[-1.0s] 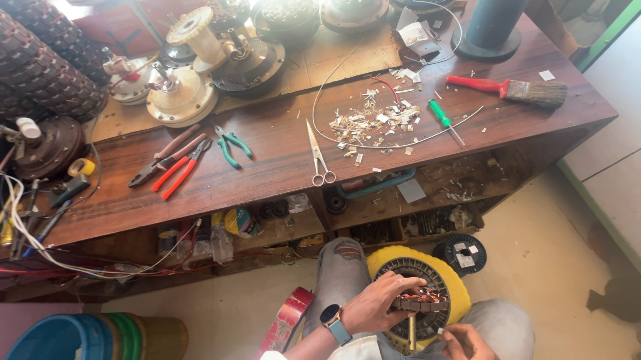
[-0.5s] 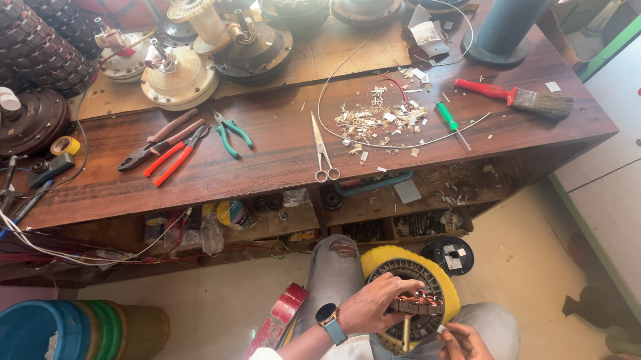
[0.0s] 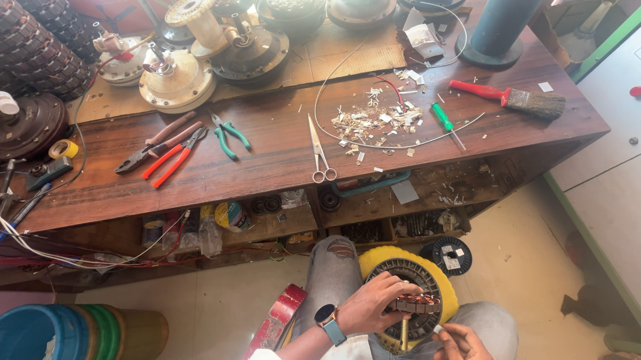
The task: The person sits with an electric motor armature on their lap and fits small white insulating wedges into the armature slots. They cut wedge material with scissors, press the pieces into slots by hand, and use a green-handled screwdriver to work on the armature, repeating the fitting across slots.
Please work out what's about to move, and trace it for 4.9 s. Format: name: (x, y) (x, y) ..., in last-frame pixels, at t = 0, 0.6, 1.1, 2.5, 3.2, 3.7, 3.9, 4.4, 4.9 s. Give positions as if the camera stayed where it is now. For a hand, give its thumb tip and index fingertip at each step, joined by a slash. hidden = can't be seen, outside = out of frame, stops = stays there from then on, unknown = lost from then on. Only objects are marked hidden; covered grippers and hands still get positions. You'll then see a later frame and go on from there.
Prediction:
copper-wound motor armature with shaft: (412, 305) (407, 290) (411, 285) (416, 285) (410, 288) (415, 289) (416, 289) stops
small white insulating wedge: (438, 329) (448, 326) (428, 290) (423, 286) (417, 287) (418, 291) (417, 292) (427, 283) (452, 280)
left hand: (405, 322)/(418, 292) (405, 303)/(409, 268) (413, 298)/(416, 271) (418, 297)/(427, 273) (410, 293)/(408, 280) (412, 300)/(412, 278) (415, 300)/(413, 277) (421, 294)/(416, 271) (420, 278)/(415, 265)
right hand: (436, 315)/(439, 308) (453, 324)/(455, 323) (437, 293)/(438, 290) (434, 294)/(430, 286) (427, 293)/(427, 286) (428, 301)/(425, 289) (428, 304)/(422, 291) (434, 286)/(434, 276) (455, 281)/(462, 274)

